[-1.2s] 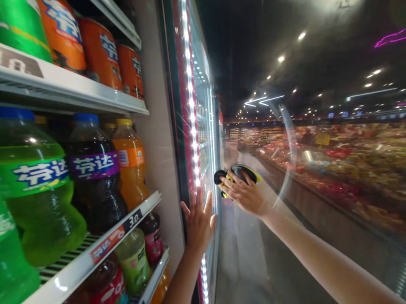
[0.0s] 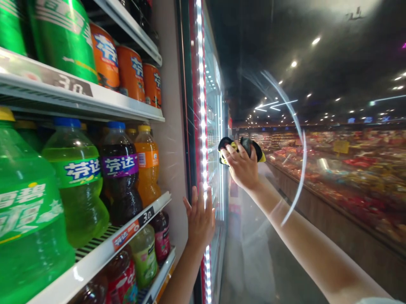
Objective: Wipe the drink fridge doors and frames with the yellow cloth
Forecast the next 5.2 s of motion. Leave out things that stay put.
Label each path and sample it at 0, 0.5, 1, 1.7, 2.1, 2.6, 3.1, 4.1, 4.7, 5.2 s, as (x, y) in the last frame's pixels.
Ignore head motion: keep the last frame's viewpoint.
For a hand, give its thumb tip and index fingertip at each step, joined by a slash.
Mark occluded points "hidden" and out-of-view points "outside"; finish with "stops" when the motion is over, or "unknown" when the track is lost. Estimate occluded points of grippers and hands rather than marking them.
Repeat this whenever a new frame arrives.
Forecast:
yellow and black cloth: (241, 151) (270, 146) (307, 145) (313, 142) (340, 146) (364, 145) (388, 142) outside outside outside
left hand: (210, 208)/(210, 189) (225, 199)/(230, 180) (247, 189)/(251, 169) (275, 181)/(281, 160) (302, 182)/(309, 159) (317, 181)/(325, 157) (338, 181)/(351, 157) (396, 177)/outside (396, 172)/outside (379, 167)/(404, 142)
right hand: (228, 165)/(219, 154) (252, 158)/(246, 142) (282, 151)/(285, 132) (303, 151)/(301, 133) (329, 155)/(325, 136) (346, 156)/(341, 136) (370, 157)/(363, 138) outside outside outside

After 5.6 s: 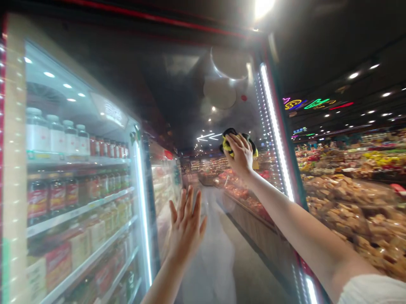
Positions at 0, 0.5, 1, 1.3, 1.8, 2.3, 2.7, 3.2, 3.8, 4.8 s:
yellow and black cloth: (239, 144) (212, 150) (198, 161) (195, 176) (168, 177) (125, 188) (84, 206) (36, 194) (73, 182) (154, 169)
left hand: (204, 214)/(200, 192) (184, 220)/(179, 197) (159, 230)/(149, 206) (143, 231)/(129, 208) (108, 241)/(85, 219) (69, 266)/(43, 242) (39, 287)/(24, 256) outside outside (96, 234)/(68, 214)
right hand: (227, 152)/(224, 139) (202, 162)/(197, 147) (187, 174)/(180, 159) (183, 189)/(172, 176) (155, 191)/(143, 178) (110, 206)/(91, 190) (71, 222)/(38, 213) (6, 219)/outside (44, 197)/(27, 176) (141, 174)/(135, 157)

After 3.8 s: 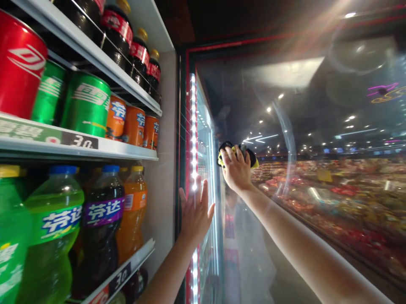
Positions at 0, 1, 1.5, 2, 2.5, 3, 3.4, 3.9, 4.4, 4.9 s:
yellow and black cloth: (237, 155) (288, 153) (303, 146) (343, 140) (382, 132) outside outside outside (377, 120) (343, 120)
left hand: (211, 201)/(207, 181) (254, 193)/(254, 174) (283, 186)/(286, 165) (318, 182)/(327, 161) (355, 181)/(372, 160) (373, 176)/(392, 153) (366, 171)/(382, 150) (351, 169)/(363, 148) (326, 172)/(332, 152) (304, 172)/(308, 152)
right hand: (222, 163)/(215, 149) (275, 156)/(270, 142) (294, 151)/(288, 139) (330, 146)/(324, 133) (367, 141)/(359, 127) (403, 125)/(398, 112) outside (388, 124)/(382, 112) (354, 127)/(350, 114) (324, 125)/(320, 113)

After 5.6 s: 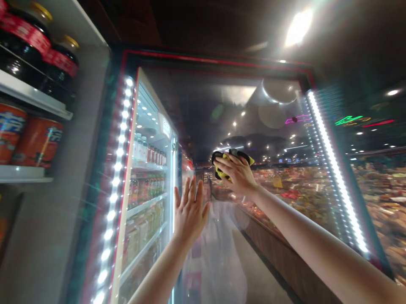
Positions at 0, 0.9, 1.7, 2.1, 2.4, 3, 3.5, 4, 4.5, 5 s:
yellow and black cloth: (232, 163) (189, 164) (150, 158) (149, 155) (150, 159) (192, 138) (229, 141) (252, 143) (267, 146) (285, 144)
left hand: (206, 201)/(202, 180) (166, 210)/(163, 188) (128, 222)/(123, 197) (124, 219)/(116, 194) (128, 215)/(122, 191) (150, 205)/(142, 184) (185, 196)/(180, 177) (211, 190)/(210, 171) (228, 184)/(230, 165) (253, 182)/(259, 163)
right hand: (224, 171)/(216, 160) (178, 174)/(169, 161) (137, 172)/(127, 162) (130, 169)/(124, 158) (131, 168)/(124, 157) (178, 146)/(176, 133) (214, 143)/(213, 132) (237, 141)/(236, 131) (253, 144)/(250, 133) (274, 143)/(272, 131)

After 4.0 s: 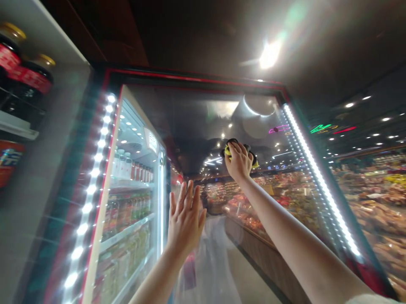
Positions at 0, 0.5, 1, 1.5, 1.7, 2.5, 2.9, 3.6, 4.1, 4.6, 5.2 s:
yellow and black cloth: (240, 155) (255, 157) (270, 153) (284, 150) (289, 138) (291, 139) (276, 140) (247, 136) (226, 142) (197, 147) (153, 161)
left hand: (201, 208)/(199, 187) (220, 199)/(220, 179) (245, 195)/(248, 175) (263, 189)/(271, 172) (271, 186)/(279, 169) (262, 185)/(267, 167) (255, 188)/(257, 169) (221, 194)/(222, 174) (195, 205)/(193, 183) (168, 216)/(166, 194) (133, 235)/(134, 210)
right hand: (225, 154)/(224, 144) (241, 156)/(238, 145) (260, 153)/(257, 142) (275, 149)/(273, 140) (282, 139)/(279, 131) (283, 139)/(280, 131) (268, 143)/(263, 134) (236, 140)/(231, 131) (213, 145)/(208, 135) (183, 152)/(178, 141) (133, 172)/(123, 163)

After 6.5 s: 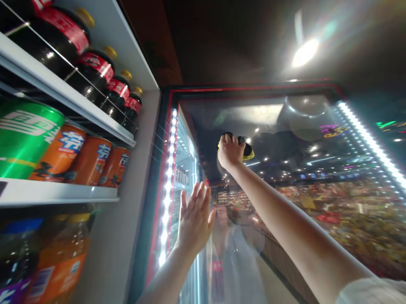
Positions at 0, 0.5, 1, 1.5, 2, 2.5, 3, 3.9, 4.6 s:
yellow and black cloth: (236, 147) (262, 145) (281, 137) (311, 127) (336, 121) (350, 127) (319, 125) (261, 130) (232, 134)
left hand: (212, 208)/(211, 187) (237, 202)/(239, 182) (270, 194)/(271, 175) (306, 190)/(310, 170) (321, 185)/(323, 167) (333, 183)/(337, 164) (310, 187)/(308, 168) (245, 197)/(246, 178) (208, 205)/(210, 186)
right hand: (221, 144)/(216, 137) (250, 140)/(244, 133) (271, 136)/(263, 129) (303, 128)/(295, 122) (329, 124)/(322, 118) (339, 123)/(333, 119) (309, 130)/(300, 121) (255, 137)/(245, 129) (220, 138)/(212, 133)

